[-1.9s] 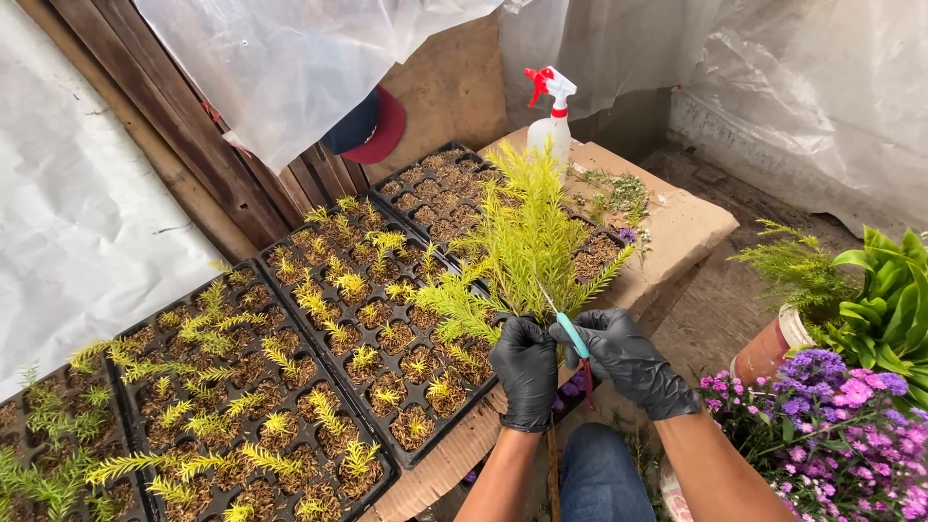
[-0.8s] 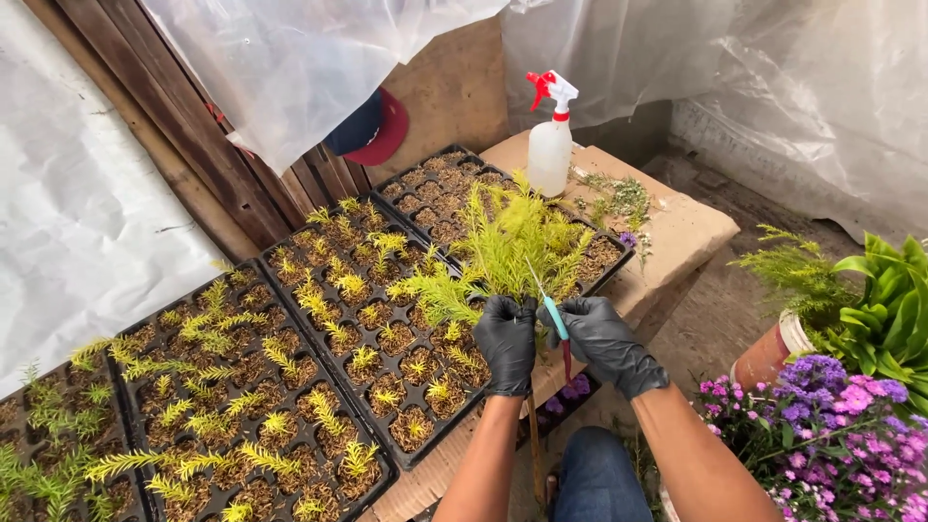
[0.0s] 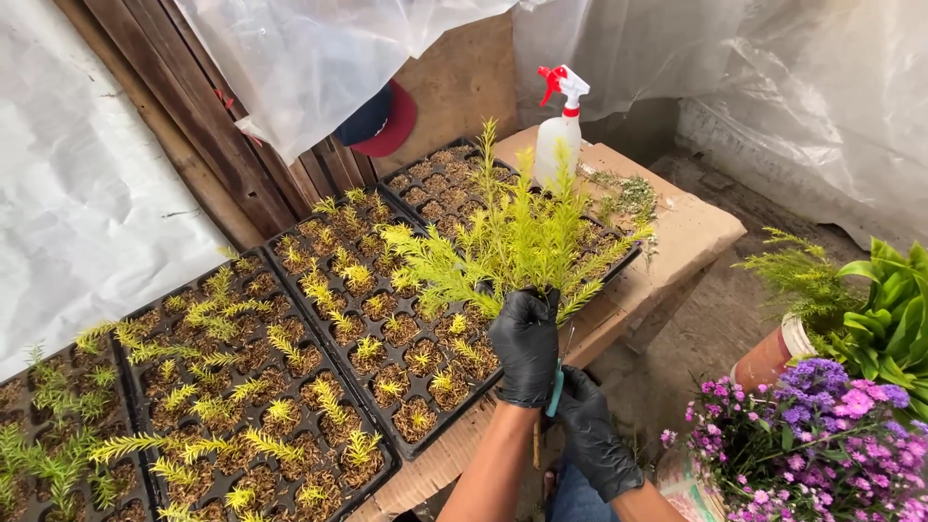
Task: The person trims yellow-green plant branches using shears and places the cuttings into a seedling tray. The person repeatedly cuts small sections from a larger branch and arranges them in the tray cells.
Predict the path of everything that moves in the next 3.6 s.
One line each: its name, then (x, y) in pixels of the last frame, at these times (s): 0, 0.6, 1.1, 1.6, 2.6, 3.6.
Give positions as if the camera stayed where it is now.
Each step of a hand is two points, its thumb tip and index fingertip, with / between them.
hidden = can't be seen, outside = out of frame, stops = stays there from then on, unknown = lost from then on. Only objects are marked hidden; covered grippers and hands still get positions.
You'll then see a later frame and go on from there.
teal-handled scissors: (558, 380) (641, 328) (718, 202) (663, 257) (661, 259) (630, 294)
large leafy branch with woody stem: (529, 264) (623, 243) (720, 142) (650, 213) (645, 222) (646, 222)
left hand: (549, 295)/(543, 320) (582, 303)/(568, 307) (511, 432)/(509, 438) (496, 519)/outside (507, 521)/outside outside
right hand: (544, 387)/(544, 372) (622, 334)/(618, 324) (700, 197)/(696, 209) (657, 258)/(670, 275) (647, 264)/(672, 254) (626, 295)/(625, 297)

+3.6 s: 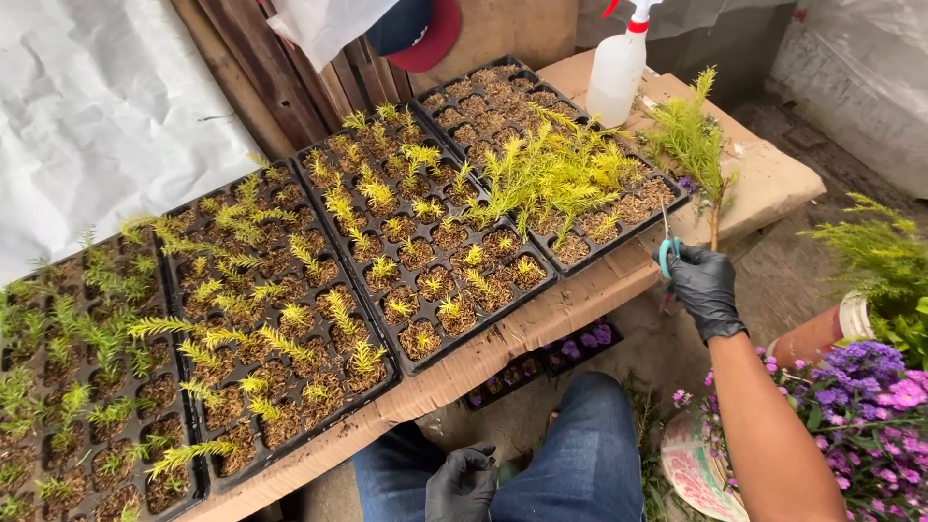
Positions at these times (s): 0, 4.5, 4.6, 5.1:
teal-handled scissors: (668, 246) (755, 206) (755, 205) (812, 194)
left hand: (495, 467)/(490, 468) (497, 403)/(495, 396) (496, 381)/(494, 378) (496, 219)/(492, 219)
right hand: (663, 247)/(663, 250) (745, 208)/(770, 221) (751, 208)/(767, 222) (799, 207)/(808, 193)

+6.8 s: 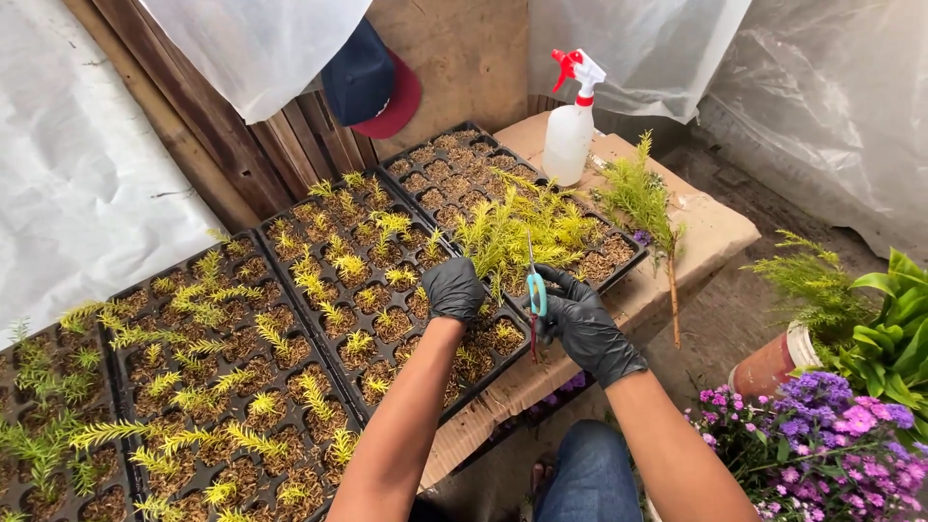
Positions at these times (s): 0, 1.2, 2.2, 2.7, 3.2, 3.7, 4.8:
teal-handled scissors: (535, 281) (538, 276) (544, 239) (540, 236) stops
small yellow-green sprig: (493, 241) (487, 160) (491, 148) (488, 146) (487, 149) (496, 155) (502, 182)
left hand: (472, 279)/(468, 284) (480, 213)/(480, 213) (495, 220)/(499, 221) (494, 220)/(499, 220) (499, 221)/(504, 227) (499, 227)/(503, 234) (499, 248)/(502, 253)
right hand: (533, 296)/(531, 270) (532, 283)/(533, 266) (535, 238)/(541, 220) (526, 239)/(531, 216) (523, 236)/(525, 212) (526, 238)/(528, 214) (526, 232)/(535, 219)

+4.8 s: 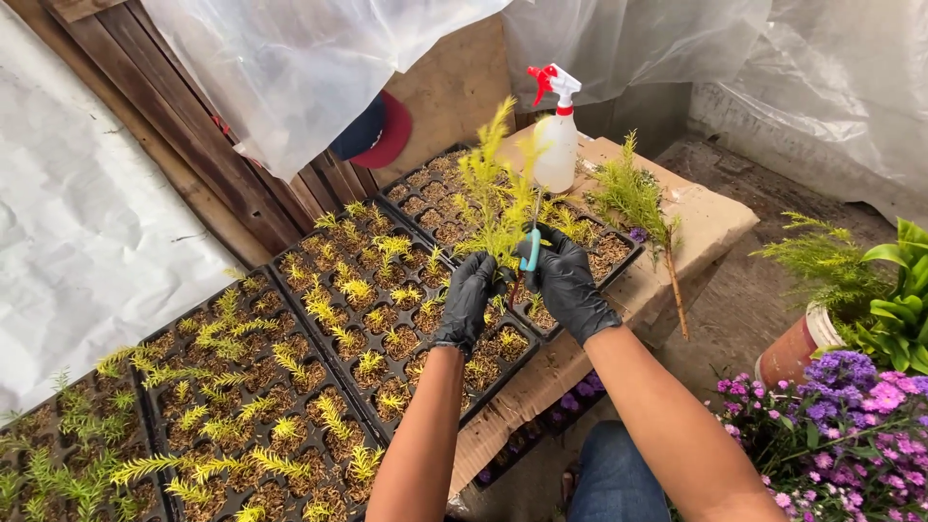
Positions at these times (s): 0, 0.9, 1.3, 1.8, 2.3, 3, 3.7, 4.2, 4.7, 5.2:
teal-handled scissors: (534, 241) (550, 247) (554, 248) (555, 251) (560, 263) (560, 260) (558, 261) (554, 285) stops
small yellow-green sprig: (496, 196) (493, 209) (502, 214) (519, 217) stops
right hand: (520, 241)/(528, 228) (549, 241)/(549, 227) (552, 247)/(547, 234) (555, 248)/(545, 242) (546, 270)/(555, 247) (560, 271)/(567, 237) (554, 272)/(559, 235) (545, 290)/(539, 272) (546, 304)/(540, 278) (549, 306)/(539, 278)

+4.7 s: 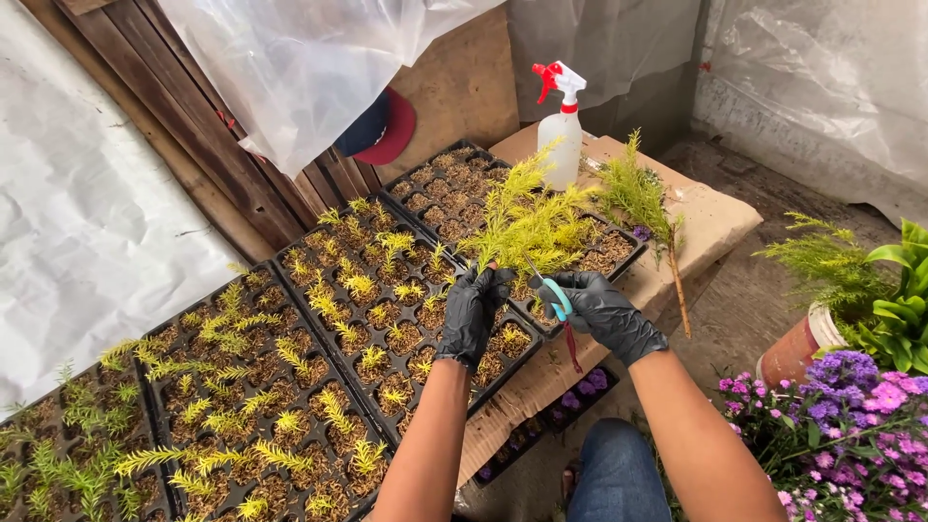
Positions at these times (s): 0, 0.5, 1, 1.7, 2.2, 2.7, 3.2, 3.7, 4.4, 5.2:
teal-handled scissors: (551, 291) (553, 286) (559, 292) (557, 294) (560, 294) (559, 293) (560, 296) (558, 297) (550, 273) (528, 302)
small yellow-green sprig: (519, 216) (518, 216) (523, 215) (528, 217) (533, 222) (534, 219) (537, 222) (539, 227) (525, 230) (507, 209)
left hand: (494, 270)/(497, 260) (493, 271)/(496, 261) (495, 270)/(496, 259) (494, 270)/(499, 262) (496, 277)/(500, 267) (495, 277)/(500, 266) (498, 279)/(502, 269) (502, 281)/(507, 273) (486, 260)/(495, 262) (472, 260)/(492, 255)
right hand: (549, 301)/(543, 275) (552, 303)/(542, 275) (551, 324)/(548, 284) (549, 307)/(546, 282) (560, 292)/(550, 285) (563, 307)/(550, 289) (562, 298)/(547, 292) (560, 297)/(548, 295) (541, 265)/(538, 274) (520, 308)/(524, 282)

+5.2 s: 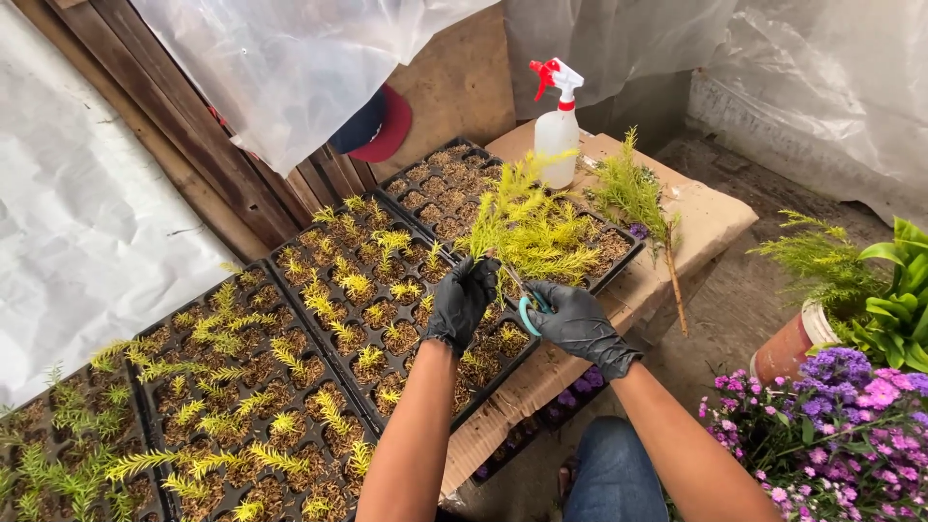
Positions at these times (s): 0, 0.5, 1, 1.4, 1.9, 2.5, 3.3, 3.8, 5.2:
teal-handled scissors: (526, 302) (536, 283) (520, 281) (521, 281) (528, 283) (535, 287) (542, 292) stops
small yellow-green sprig: (505, 207) (487, 178) (499, 185) (499, 183) (505, 187) (515, 194) (519, 212) stops
left hand: (469, 259)/(489, 254) (468, 256)/(479, 257) (479, 263)/(494, 262) (480, 264)/(494, 263) (488, 265)/(496, 260) (492, 272)/(500, 261) (496, 274)/(505, 275) (495, 277)/(506, 279) (507, 301)/(503, 278)
right hand: (518, 308)/(522, 281) (524, 286)/(522, 265) (511, 282)/(507, 259) (508, 283)/(506, 260) (515, 283)/(509, 263) (516, 289)/(515, 267) (528, 293)/(529, 279) (526, 292)/(524, 280) (524, 296)/(523, 284)

